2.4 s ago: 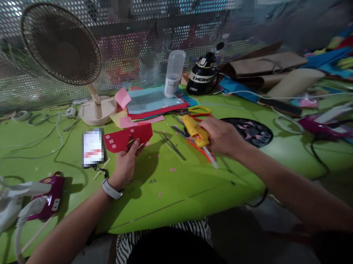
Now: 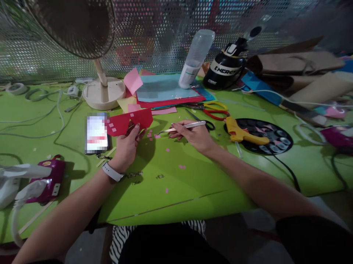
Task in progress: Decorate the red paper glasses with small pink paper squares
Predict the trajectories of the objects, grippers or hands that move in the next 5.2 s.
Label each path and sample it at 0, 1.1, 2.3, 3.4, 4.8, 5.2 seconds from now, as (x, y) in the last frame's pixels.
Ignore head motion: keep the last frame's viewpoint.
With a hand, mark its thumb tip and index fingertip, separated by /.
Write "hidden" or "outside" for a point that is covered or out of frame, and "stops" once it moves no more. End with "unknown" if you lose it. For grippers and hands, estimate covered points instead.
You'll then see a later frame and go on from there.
red paper glasses: (130, 122) (137, 125) (139, 125) (138, 125) (160, 132) (161, 133)
metal tweezers: (185, 127) (182, 128) (181, 128) (183, 127) (205, 122) (206, 123)
small pink paper square: (157, 136) (157, 136) (157, 136) (157, 136) (170, 136) (171, 137)
left hand: (140, 126)/(136, 123) (148, 128)/(143, 127) (149, 128)/(144, 127) (147, 128)/(143, 128) (169, 143)/(167, 138) (169, 145)/(168, 139)
right hand: (171, 126)/(172, 130) (171, 126)/(171, 130) (172, 124)/(173, 129) (173, 124)/(175, 126) (194, 119)/(196, 117) (194, 120)/(196, 118)

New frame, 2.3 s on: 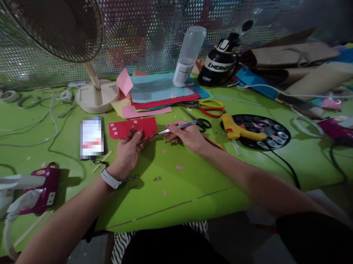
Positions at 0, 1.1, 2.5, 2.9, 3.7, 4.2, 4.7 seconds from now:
red paper glasses: (133, 128) (132, 128) (155, 134) (156, 135) (157, 135) (155, 135) (154, 135)
metal tweezers: (176, 128) (178, 127) (199, 122) stops
small pink paper square: (153, 138) (152, 139) (163, 139) (164, 140) (164, 140) (159, 137) (159, 138)
left hand: (143, 131)/(138, 130) (142, 131)/(137, 130) (164, 145)/(162, 140) (164, 147)/(163, 141) (165, 147)/(163, 142) (163, 144)/(159, 141) (163, 144)/(160, 140)
right hand: (166, 126)/(168, 130) (168, 125)/(170, 127) (186, 120)/(189, 117) (187, 121)/(190, 118) (188, 119)/(191, 117) stops

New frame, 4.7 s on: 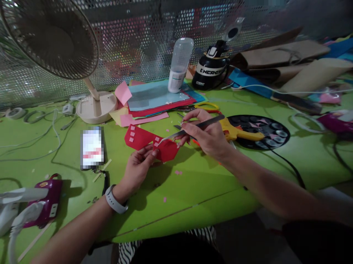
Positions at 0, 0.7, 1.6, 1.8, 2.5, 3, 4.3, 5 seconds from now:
red paper glasses: (151, 142) (152, 142) (150, 142) (151, 144) (151, 140) (138, 131) (138, 137) (140, 138)
metal tweezers: (192, 128) (188, 131) (184, 140) (182, 142) (185, 136) (188, 138) (180, 134) (182, 135)
small pink paper square: (156, 144) (157, 147) (156, 145) (157, 147) (157, 143) (143, 134) (144, 138) (146, 139)
left hand: (160, 151)/(157, 147) (161, 153)/(159, 148) (159, 152)/(158, 147) (157, 151)/(156, 146) (160, 154)/(158, 152) (146, 143)/(143, 142) (148, 148)/(147, 141) (149, 149)/(149, 142)
right hand: (180, 126)/(185, 122) (176, 129)/(180, 126) (166, 143)/(168, 137) (165, 145)/(166, 140) (171, 137)/(167, 129) (173, 137)/(164, 133) (178, 133)/(175, 132) (177, 133)/(175, 130)

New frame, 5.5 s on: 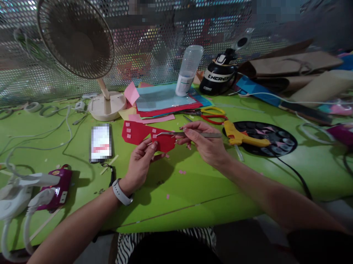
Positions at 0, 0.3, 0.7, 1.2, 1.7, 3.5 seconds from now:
red paper glasses: (148, 135) (148, 135) (148, 135) (149, 135) (149, 135) (140, 126)
small pink paper square: (154, 136) (154, 137) (154, 137) (154, 137) (154, 136) (144, 126)
left hand: (157, 145)/(156, 139) (157, 145)/(157, 140) (157, 145)/(157, 140) (157, 145)/(157, 139) (157, 144)/(157, 139) (149, 137)/(148, 134)
right hand: (184, 131)/(183, 130) (184, 131)/(183, 130) (184, 132)/(183, 131) (184, 131)/(182, 131) (186, 130)/(183, 130) (245, 142)/(239, 135)

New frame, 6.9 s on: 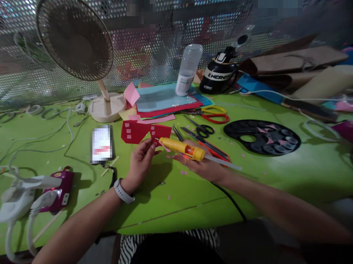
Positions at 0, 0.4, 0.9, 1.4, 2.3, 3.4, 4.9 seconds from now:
red paper glasses: (146, 132) (141, 129) (135, 127) (131, 126) (132, 127) (136, 128) (146, 133)
yellow hot glue gun: (184, 148) (206, 138) (243, 131) (242, 134) stops
metal tweezers: (178, 133) (178, 133) (178, 133) (183, 143) (184, 136) (196, 151) (182, 149)
small pink paper square: (153, 133) (145, 129) (139, 126) (135, 126) (136, 127) (140, 127) (151, 133)
small pink paper square: (168, 157) (168, 157) (168, 157) (168, 157) (168, 157) (170, 156) (154, 138)
left hand: (157, 145)/(157, 140) (151, 141)/(151, 137) (147, 137)/(146, 133) (143, 135)/(142, 132) (143, 136)/(142, 133) (147, 137)/(146, 134) (158, 146)/(157, 138)
right hand: (174, 157)/(174, 157) (198, 147)/(206, 140) (236, 132)/(239, 127) (183, 140)/(183, 146) (180, 139)/(178, 140) (179, 156)/(178, 156) (168, 138)/(162, 131)

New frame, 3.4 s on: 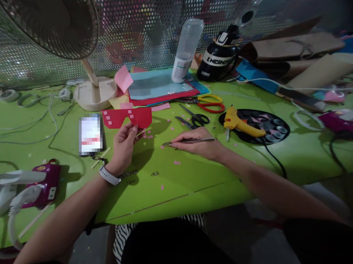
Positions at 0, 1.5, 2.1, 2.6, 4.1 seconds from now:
red paper glasses: (127, 117) (137, 122) (139, 123) (139, 122) (143, 129)
metal tweezers: (190, 142) (181, 137) (179, 142) (180, 142) (183, 133)
small pink paper square: (131, 116) (143, 123) (145, 123) (145, 123) (147, 129)
small pink paper square: (163, 147) (146, 128) (145, 129) (145, 129) (147, 134)
left hand: (138, 127)/(137, 125) (150, 136)/(149, 128) (151, 138)/(150, 129) (152, 138)/(150, 131) (151, 137)/(152, 137)
right hand: (172, 146)/(171, 146) (161, 128)/(154, 120) (161, 129)/(150, 125) (161, 131)/(152, 126) (161, 127)/(158, 124)

